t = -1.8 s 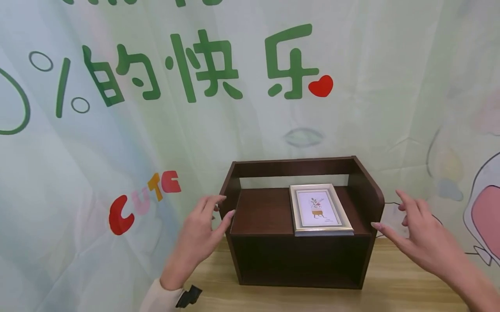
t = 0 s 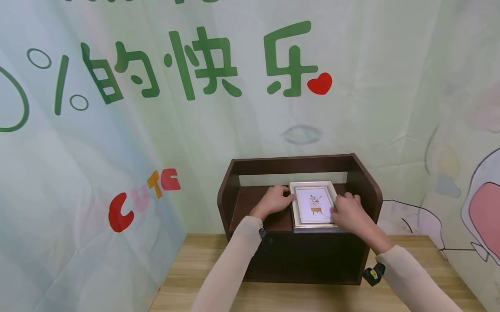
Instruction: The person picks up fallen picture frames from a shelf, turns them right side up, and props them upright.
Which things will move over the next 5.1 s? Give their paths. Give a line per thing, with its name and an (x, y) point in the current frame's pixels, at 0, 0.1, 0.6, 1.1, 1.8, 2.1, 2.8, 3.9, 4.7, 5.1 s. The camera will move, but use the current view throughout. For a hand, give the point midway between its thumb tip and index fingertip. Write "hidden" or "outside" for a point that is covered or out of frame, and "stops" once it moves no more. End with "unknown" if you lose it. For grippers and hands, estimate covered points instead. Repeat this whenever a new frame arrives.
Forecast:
silver picture frame with plant drawing: (316, 205) (316, 206) (315, 202) (313, 190) (313, 183) (313, 185) (315, 186) (308, 189) stops
left hand: (285, 194) (286, 195) (285, 187) (279, 173) (278, 170) (278, 174) (279, 186) (288, 178) (289, 164) (302, 177)
right hand: (322, 207) (322, 208) (322, 202) (324, 188) (327, 184) (328, 184) (328, 187) (307, 206) (297, 209) (298, 209)

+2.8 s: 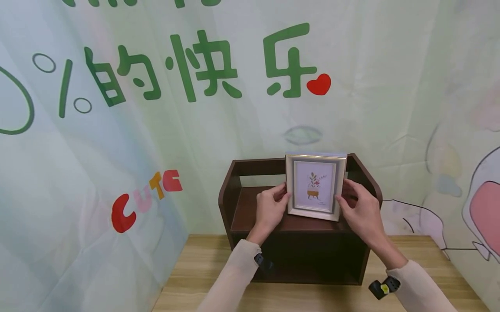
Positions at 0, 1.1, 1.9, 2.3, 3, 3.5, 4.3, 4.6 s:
silver picture frame with plant drawing: (315, 186) (308, 189) (308, 191) (308, 191) (309, 191) (323, 191) (331, 192) (331, 192)
left hand: (280, 186) (288, 179) (289, 164) (302, 177) (304, 177) (327, 178) (341, 179) (320, 168)
right hand: (328, 187) (307, 206) (297, 209) (298, 209) (304, 197) (324, 198) (331, 203) (338, 197)

